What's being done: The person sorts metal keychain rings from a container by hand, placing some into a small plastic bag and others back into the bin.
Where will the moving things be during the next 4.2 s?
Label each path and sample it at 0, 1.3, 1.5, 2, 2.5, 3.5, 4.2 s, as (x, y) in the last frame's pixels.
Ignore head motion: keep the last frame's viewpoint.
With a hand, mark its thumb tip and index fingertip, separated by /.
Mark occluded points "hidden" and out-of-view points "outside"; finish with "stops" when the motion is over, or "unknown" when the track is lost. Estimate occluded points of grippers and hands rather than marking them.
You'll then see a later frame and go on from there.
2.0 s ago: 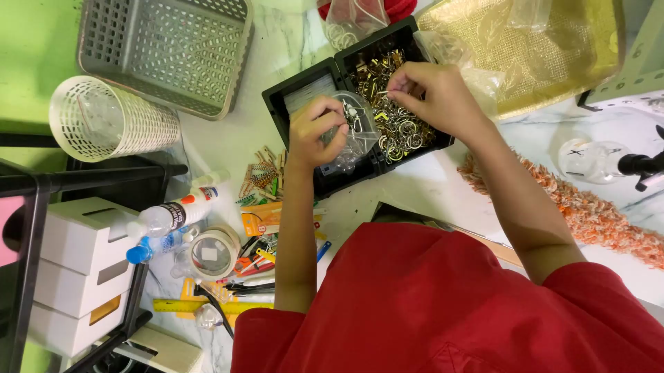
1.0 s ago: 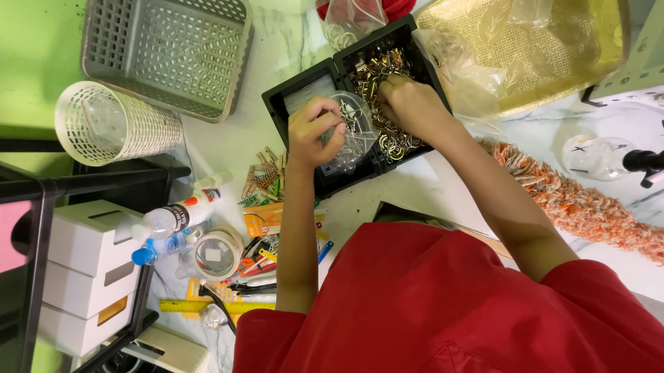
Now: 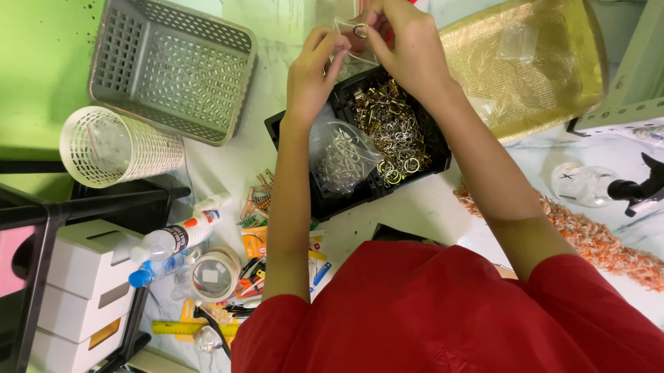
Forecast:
clear zip bag of silver rings: (355, 44) (354, 46) (353, 47) (353, 48) (353, 46) (387, 46) (387, 46)
left hand: (346, 50)/(344, 45) (347, 55)/(348, 47) (348, 55)/(349, 48) (349, 58)/(348, 52) (347, 63)/(351, 45) (449, 130)/(449, 123) (454, 129)/(458, 118)
right hand: (366, 28)/(373, 19) (372, 118)/(372, 110) (366, 128)/(362, 119) (396, 107)/(395, 102) (390, 125)/(388, 115) (479, 165)/(493, 141) (488, 137)/(500, 137)

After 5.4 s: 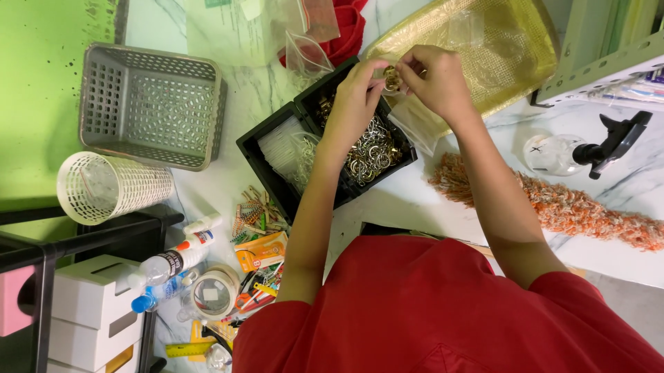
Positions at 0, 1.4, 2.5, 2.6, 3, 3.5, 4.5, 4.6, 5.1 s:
clear zip bag of silver rings: (307, 60) (307, 60) (292, 61) (297, 57) (306, 52) stops
left hand: (384, 83)/(385, 63) (360, 104)/(351, 99) (287, 73)/(282, 67) (295, 80)/(290, 74) (336, 126)/(336, 119) (353, 118)/(359, 114) (365, 94)/(363, 90) (368, 82)/(367, 79) (380, 82)/(384, 55)
right hand: (400, 66)/(404, 69) (386, 102)/(388, 88) (311, 72)/(312, 61) (328, 91)/(329, 85) (363, 120)/(357, 118) (394, 125)/(400, 111) (394, 75)/(398, 78) (394, 74)/(397, 75) (403, 63)/(405, 64)

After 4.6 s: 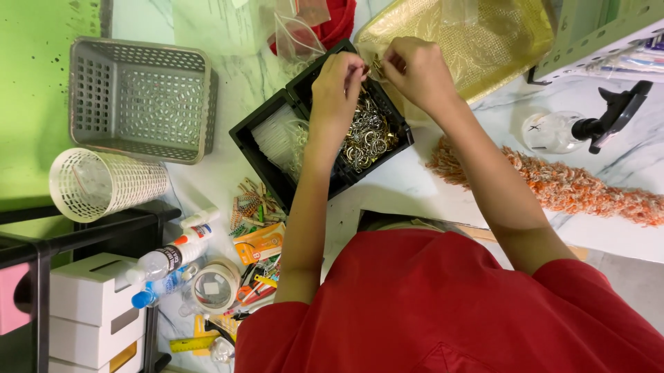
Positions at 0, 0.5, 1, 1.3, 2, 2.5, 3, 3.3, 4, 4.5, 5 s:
left hand: (360, 70)/(359, 67) (372, 69)/(375, 40) (349, 102)/(355, 101) (348, 103)/(353, 102) (358, 117)/(361, 116) (353, 127)/(358, 108) (366, 111)/(366, 102) (373, 94)/(368, 86) (345, 80)/(348, 78) (341, 83)/(345, 82) (369, 68)/(363, 60)
right hand: (387, 60)/(390, 62) (396, 49)/(398, 50) (384, 63)/(387, 63) (384, 63)/(392, 62) (388, 61)/(393, 63) stops

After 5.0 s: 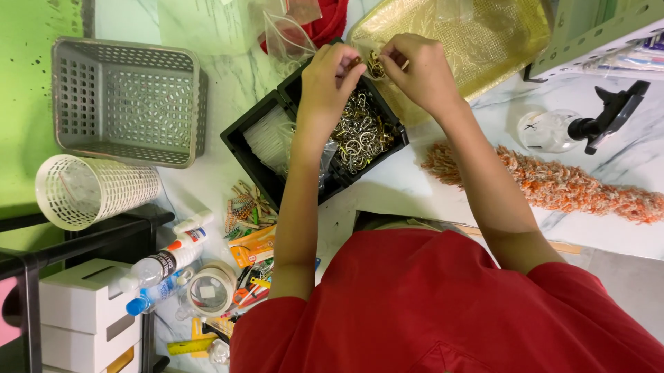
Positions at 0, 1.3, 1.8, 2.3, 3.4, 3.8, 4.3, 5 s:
small clear zip bag, nearly empty: hidden hidden (431, 84) (424, 94) (407, 111) (407, 89) stops
left hand: (364, 68)/(357, 59) (355, 91)/(349, 88) (372, 97)/(361, 95) (406, 114)/(400, 108) (400, 110)/(396, 104) (399, 100)/(401, 90) (380, 137)/(381, 131) (389, 115)/(383, 105)
right hand: (385, 59)/(388, 57) (385, 61)/(385, 59) (416, 124)/(417, 113) (438, 108)/(439, 103) (410, 104)/(411, 100) (415, 85)/(420, 82) (407, 95)/(409, 91) (407, 98)/(411, 94)

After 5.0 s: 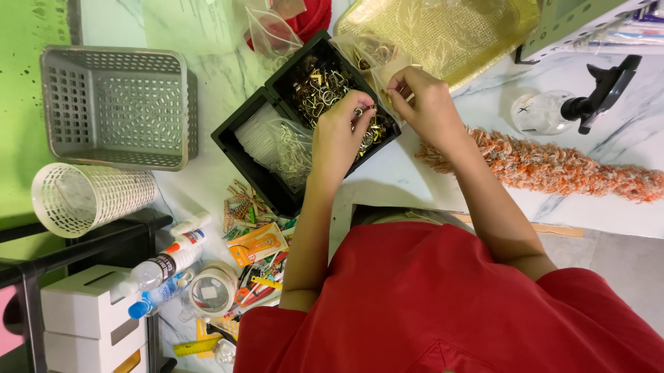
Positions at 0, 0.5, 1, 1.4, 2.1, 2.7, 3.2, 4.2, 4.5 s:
small clear zip bag, nearly empty: (390, 85) (390, 87) (386, 87) (385, 88) (401, 84) (399, 96) (394, 98) stops
left hand: (374, 111)/(368, 101) (376, 98)/(372, 88) (368, 109)/(360, 106) (364, 108)/(357, 107) (399, 118)/(389, 105) (391, 115)/(385, 110) (345, 113)/(346, 107) (387, 102)/(380, 85) (366, 118)/(362, 112)
right hand: (392, 93)/(396, 88) (392, 92)/(397, 87) (390, 93)/(393, 88) (389, 95)/(391, 89) (421, 68)/(425, 65) (405, 119)/(415, 111) (393, 120)/(415, 112) (398, 126)/(416, 111) (398, 127)/(416, 112)

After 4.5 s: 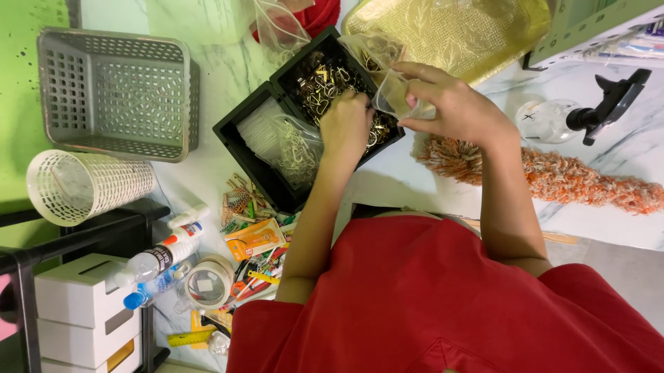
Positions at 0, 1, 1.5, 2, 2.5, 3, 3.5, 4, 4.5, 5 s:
left hand: (371, 112)/(366, 107) (367, 103)/(359, 102) (387, 100)/(382, 96) (378, 113)/(370, 106) (377, 131)/(375, 129) (367, 108)/(364, 102) (376, 133)/(374, 119) (380, 136)/(379, 130) (374, 124)/(370, 120) (370, 126)/(365, 113)
right hand: (403, 122)/(422, 108) (401, 127)/(418, 110) (401, 126)/(416, 108) (400, 126)/(419, 111) (402, 126)/(420, 111) (402, 125)/(420, 108) (402, 128)/(420, 110) (402, 126)/(419, 110) (403, 125)/(417, 105) (403, 126)/(406, 96)

